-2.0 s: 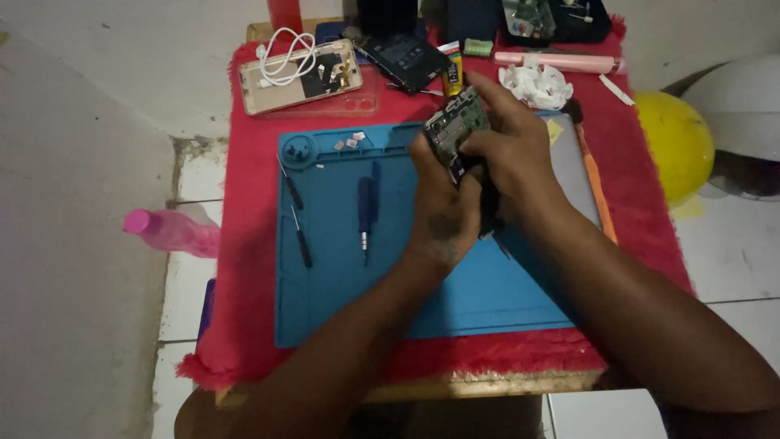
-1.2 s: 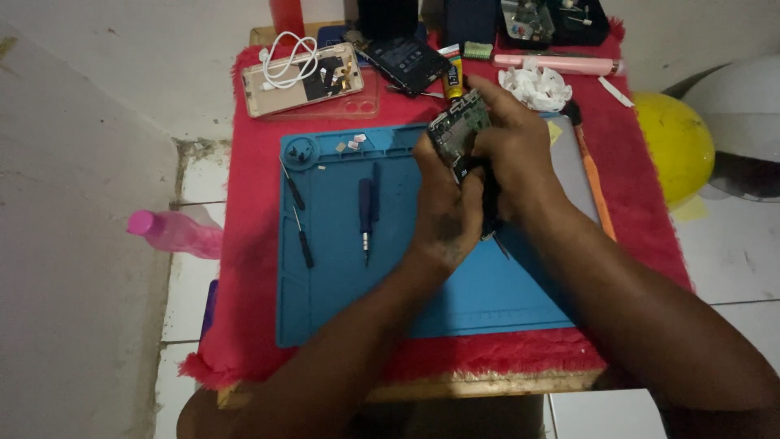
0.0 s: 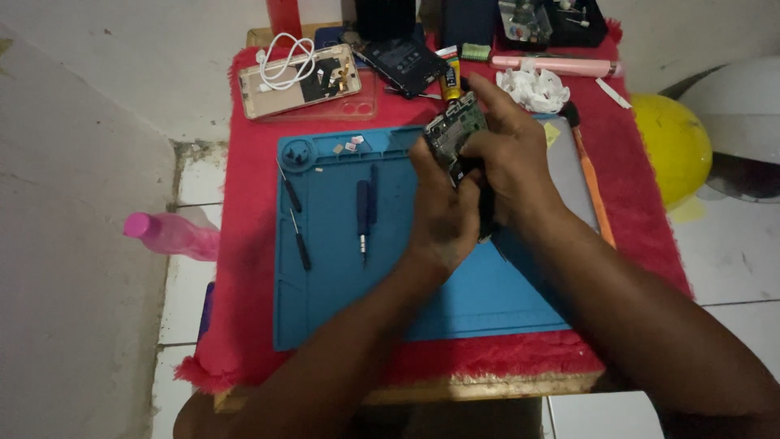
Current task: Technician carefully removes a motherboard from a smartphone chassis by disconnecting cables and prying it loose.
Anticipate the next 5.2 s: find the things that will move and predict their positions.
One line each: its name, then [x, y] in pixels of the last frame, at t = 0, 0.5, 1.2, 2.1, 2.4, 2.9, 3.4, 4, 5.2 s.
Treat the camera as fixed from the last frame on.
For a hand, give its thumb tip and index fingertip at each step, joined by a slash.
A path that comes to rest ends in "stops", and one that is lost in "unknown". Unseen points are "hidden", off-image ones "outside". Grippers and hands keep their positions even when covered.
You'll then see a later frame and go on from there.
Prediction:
opened smartphone with exposed motherboard: [468, 163] [471, 163] [471, 162] [474, 163] [483, 145] [488, 129] [452, 119] [439, 137] [426, 129]
left hand: [469, 171]/[448, 138] [475, 173]/[440, 125] [468, 163]/[432, 118] [458, 174]/[443, 113] [464, 170]/[454, 114] [439, 147]/[412, 86] [399, 141]/[332, 95] [387, 137]/[325, 99] [439, 148]/[414, 106]
right hand: [467, 144]/[469, 76] [472, 143]/[472, 73] [492, 143]/[467, 67] [496, 114]/[495, 70] [515, 101]/[520, 54] [536, 101]/[546, 52] [505, 133]/[507, 67] [476, 166]/[469, 118] [461, 161]/[452, 126]

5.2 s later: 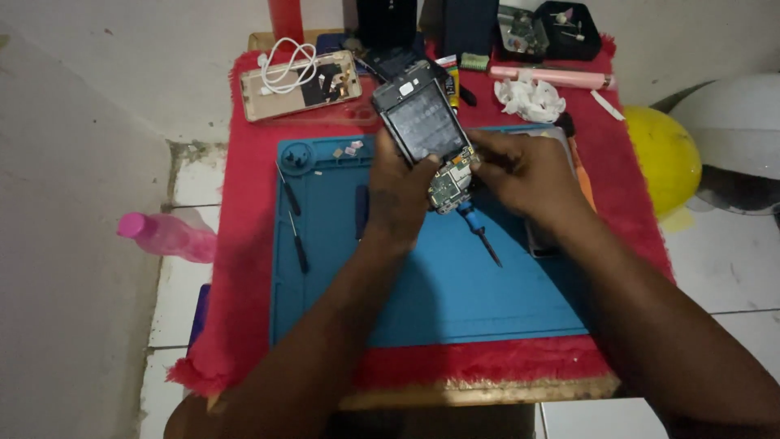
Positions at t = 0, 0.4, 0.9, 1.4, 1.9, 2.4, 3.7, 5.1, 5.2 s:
opened smartphone with exposed motherboard: [427, 137] [428, 140] [430, 143] [429, 143] [426, 142] [422, 140] [475, 143] [415, 144] [408, 140]
left hand: [439, 156]/[416, 114] [435, 161]/[420, 125] [440, 161]/[417, 118] [442, 159]/[412, 117] [433, 157]/[406, 114] [426, 154]/[379, 110] [436, 151]/[436, 150] [417, 146]/[405, 139] [415, 142]/[399, 133]
right hand: [461, 169]/[452, 135] [477, 165]/[461, 135] [475, 163]/[459, 140] [471, 160]/[453, 142] [473, 158]/[454, 142] [489, 156]/[464, 129] [564, 104]/[569, 58] [534, 119]/[527, 93] [514, 132]/[505, 118]

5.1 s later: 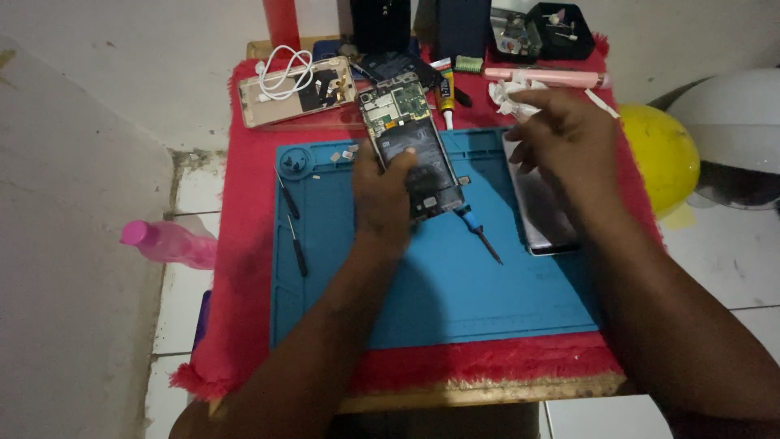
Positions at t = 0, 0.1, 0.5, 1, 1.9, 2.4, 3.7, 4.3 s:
opened smartphone with exposed motherboard: [409, 146] [403, 143] [430, 157] [461, 180] [383, 123] [358, 113] [352, 120] [343, 114]
flat dark blue pry tool: hidden hidden hidden [369, 203] [369, 203] [369, 203] [369, 203] [426, 210]
left hand: [411, 148]/[400, 142] [409, 145]/[394, 136] [441, 163]/[433, 151] [467, 180]/[459, 160] [381, 126]/[379, 112] [352, 116]/[348, 87] [343, 120]/[343, 93] [343, 117]/[334, 90]
right hand: [527, 119]/[519, 93] [508, 132]/[499, 119] [495, 133]/[483, 126] [481, 143]/[475, 113] [461, 173]/[437, 147] [403, 209]/[407, 190] [395, 211]/[393, 181] [445, 216]/[426, 209]

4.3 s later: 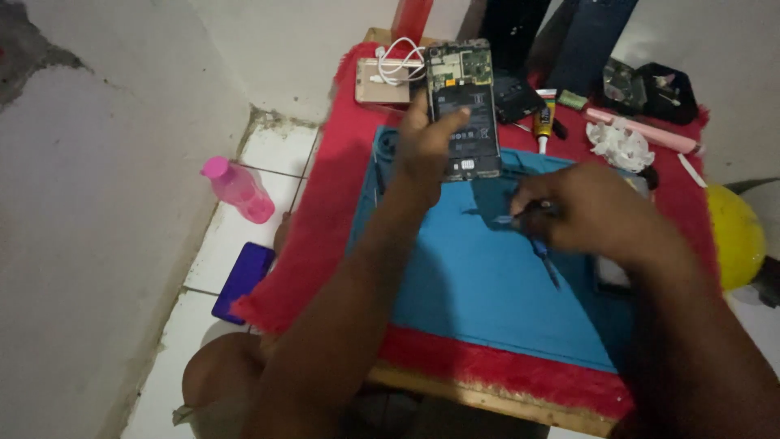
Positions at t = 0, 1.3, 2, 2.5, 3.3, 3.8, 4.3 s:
opened smartphone with exposed motherboard: [463, 110] [493, 149] [497, 152] [488, 148] [481, 144] stops
flat dark blue pry tool: [517, 217] [540, 147] [538, 145] [532, 155] [529, 165] stops
left hand: [467, 111]/[459, 87] [510, 162]/[493, 142] [516, 161]/[497, 146] [512, 156]/[485, 141] [507, 154]/[477, 138] [499, 147]/[472, 136] [500, 149]/[474, 135]
right hand: [530, 228]/[510, 218] [544, 153]/[539, 144] [542, 149]/[536, 137] [535, 157]/[527, 150] [529, 167]/[525, 166] [533, 175]/[527, 171] [534, 175]/[525, 169]

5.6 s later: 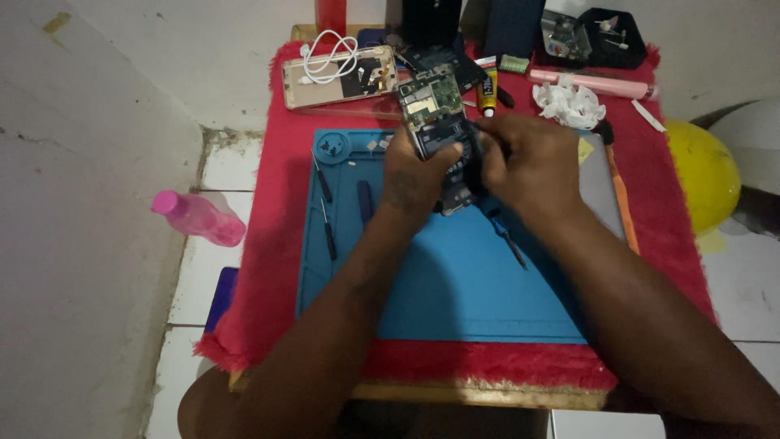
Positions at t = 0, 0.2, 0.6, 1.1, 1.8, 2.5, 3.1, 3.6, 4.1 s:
opened smartphone with exposed motherboard: [440, 139] [430, 132] [420, 128] [418, 124] [410, 111] [431, 110] [470, 125] [477, 194] [465, 191]
flat dark blue pry tool: [474, 127] [471, 137] [470, 153] [475, 155] [497, 125] [495, 116] [536, 88] [504, 112] [510, 118]
left hand: [459, 146]/[440, 126] [453, 144]/[431, 124] [438, 131]/[416, 123] [439, 132]/[419, 122] [430, 120]/[411, 105] [426, 116]/[401, 98] [385, 102]/[437, 105] [484, 164]/[488, 148] [479, 161]/[484, 148]
right hand: [478, 133]/[474, 124] [475, 144]/[473, 133] [478, 156]/[468, 153] [482, 165]/[470, 160] [497, 134]/[490, 119] [499, 123]/[500, 104] [543, 94]/[544, 70] [510, 122]/[507, 98] [515, 120]/[511, 104]

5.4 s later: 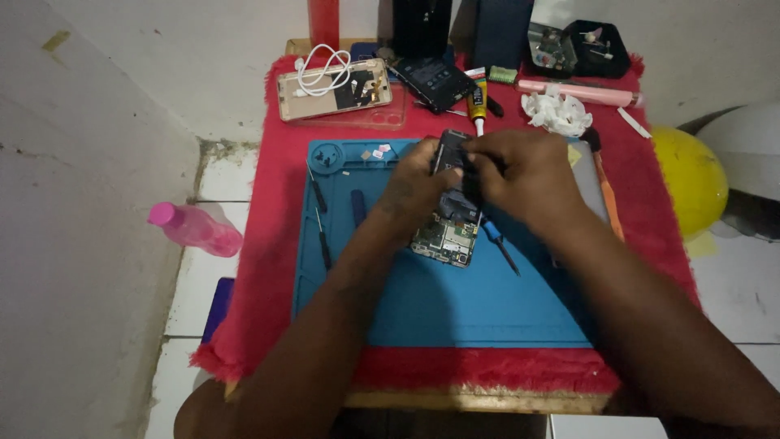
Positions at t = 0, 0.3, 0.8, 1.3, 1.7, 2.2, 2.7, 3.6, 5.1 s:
flat dark blue pry tool: [468, 151] [472, 152] [471, 153] [488, 155] [493, 155] [490, 154] [496, 160] [499, 167] [477, 148]
right hand: [473, 157]/[461, 145] [480, 158]/[469, 150] [478, 165]/[468, 156] [499, 165]/[486, 159] [503, 164]/[493, 164] [504, 167]/[491, 162] [504, 159]/[494, 160] [508, 161]/[504, 162] [482, 151]/[472, 145]

